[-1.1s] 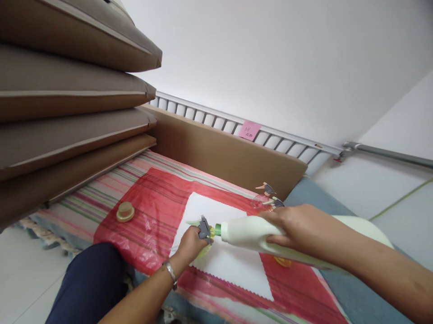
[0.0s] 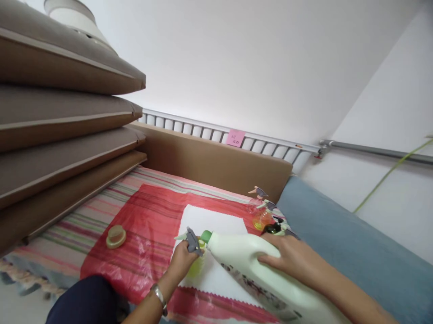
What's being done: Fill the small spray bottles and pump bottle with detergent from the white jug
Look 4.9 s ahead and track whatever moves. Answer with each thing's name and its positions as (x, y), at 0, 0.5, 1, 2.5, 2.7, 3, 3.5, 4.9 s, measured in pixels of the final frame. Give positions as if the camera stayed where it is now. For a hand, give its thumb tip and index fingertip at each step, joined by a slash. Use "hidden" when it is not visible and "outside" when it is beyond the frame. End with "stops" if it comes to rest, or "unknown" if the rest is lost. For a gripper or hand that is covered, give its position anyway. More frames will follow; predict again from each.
white detergent jug: (272, 274) (247, 227) stops
ribbed yellow-green spray bottle: (196, 263) (200, 257) (212, 256) (212, 256) (212, 256) (209, 254) (209, 251) (240, 292)
gray trigger spray head with tube: (191, 240) (190, 239) (178, 218) (197, 232) (197, 235) (193, 237) (178, 228) (160, 217)
left hand: (203, 249)/(201, 240) (204, 249)/(200, 235) (196, 224)/(190, 214) (211, 235)/(208, 241) (209, 237)/(205, 243) (208, 239)/(206, 243) (194, 232)/(194, 237) (177, 222)/(177, 238)
right hand: (263, 253)/(260, 248) (250, 230)/(251, 232) (243, 238)/(245, 234) unknown

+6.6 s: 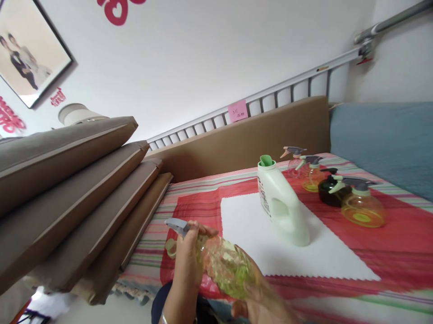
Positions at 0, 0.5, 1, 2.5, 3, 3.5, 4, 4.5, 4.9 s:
ribbed yellow-green spray bottle: (227, 265) (214, 261) (289, 288) (398, 232) stops
gray trigger spray head with tube: (178, 226) (183, 236) (270, 258) (398, 199) (402, 202) stops
left hand: (198, 223)/(202, 233) (220, 240)/(218, 239) (311, 301)/(297, 267) (257, 293)/(249, 267) (202, 272)/(200, 258) (162, 248)/(160, 248) (172, 233)/(169, 237) (167, 232)/(167, 234) (197, 230)/(202, 234)
right hand: (248, 272)/(229, 254) (246, 263)/(241, 245) (290, 268)/(290, 263) (376, 199)/(371, 189) unknown

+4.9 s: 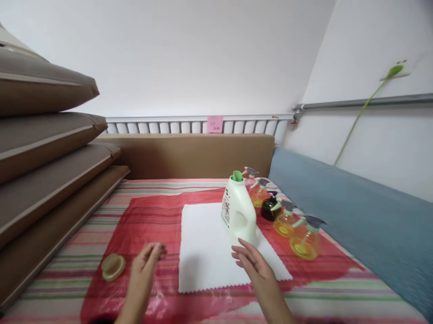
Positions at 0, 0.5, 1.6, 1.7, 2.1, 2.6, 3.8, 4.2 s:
left hand: (161, 244)/(164, 248) (200, 259)/(183, 232) (191, 250)/(174, 218) (190, 237)/(172, 209) (182, 224)/(174, 202) (187, 226)/(180, 204) (173, 227)/(166, 207) (176, 238)/(180, 227)
right hand: (242, 249)/(238, 239) (243, 260)/(250, 230) (247, 254)/(260, 227) (242, 249)/(257, 224) (216, 220)/(236, 206) (198, 227)/(215, 204) (225, 233)/(233, 210) (236, 236)/(243, 219)

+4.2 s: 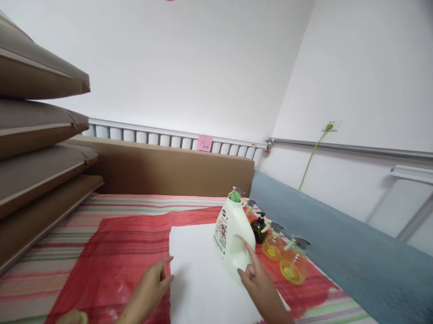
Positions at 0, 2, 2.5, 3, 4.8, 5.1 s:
white detergent jug: (234, 234) (217, 288) (194, 273) (205, 276) (225, 277) (225, 277)
ribbed yellow-green spray bottle: (294, 265) (294, 265) (294, 265) (292, 264) hidden outside
gray trigger spray head with tube: (299, 243) (299, 243) (299, 243) (296, 242) outside outside
left hand: (169, 274)/(171, 259) (205, 290)/(196, 256) (184, 275)/(171, 253) (191, 270)/(182, 245) outside/(281, 321) outside
right hand: (241, 267)/(244, 244) (226, 230)/(224, 215) (270, 274)/(265, 265) (299, 264)/(302, 258) unknown

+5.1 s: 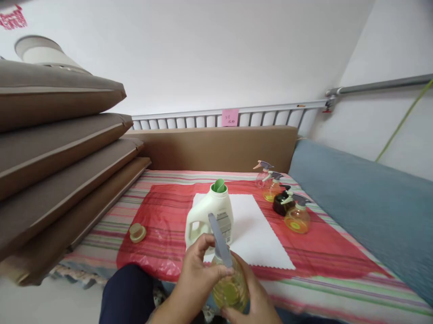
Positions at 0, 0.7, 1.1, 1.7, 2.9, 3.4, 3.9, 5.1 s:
ribbed yellow-green spray bottle: (230, 286) (226, 279) (222, 277) (225, 278) hidden hidden (289, 271) (288, 211)
gray trigger spray head with tube: (220, 241) (214, 242) (204, 235) (214, 237) (152, 192) (170, 215) stops
left hand: (234, 268)/(222, 249) (221, 258)/(219, 239) (218, 256)/(213, 232) (212, 254)/(217, 241) (162, 192)/(161, 191) (169, 211)/(167, 205) (197, 213)/(199, 206) (208, 206)/(213, 203)
right hand: (230, 305)/(227, 252) (220, 292)/(226, 249) (218, 289)/(224, 251) (217, 286)/(226, 250) unknown

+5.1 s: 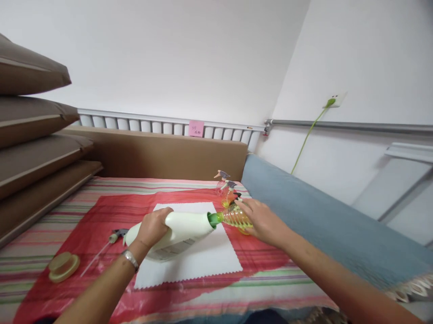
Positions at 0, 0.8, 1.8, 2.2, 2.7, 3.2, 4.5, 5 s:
white detergent jug: (173, 235) (176, 234) (186, 235) (189, 235) (189, 235) (176, 230) (168, 220) (168, 220)
ribbed yellow-green spray bottle: (237, 219) (234, 214) (233, 203) (232, 203) (235, 204) (234, 214) hidden hidden
left hand: (166, 220)/(172, 215) (168, 221)/(174, 217) (174, 227)/(178, 222) (174, 227)/(178, 223) (173, 228)/(178, 222) (158, 223)/(165, 217) (123, 226)/(119, 223) (123, 232)/(119, 230)
right hand: (250, 223)/(235, 203) (249, 212)/(228, 201) (221, 207)/(218, 216) (220, 208)/(217, 217) (224, 208)/(220, 215) (235, 221)/(231, 200) unknown

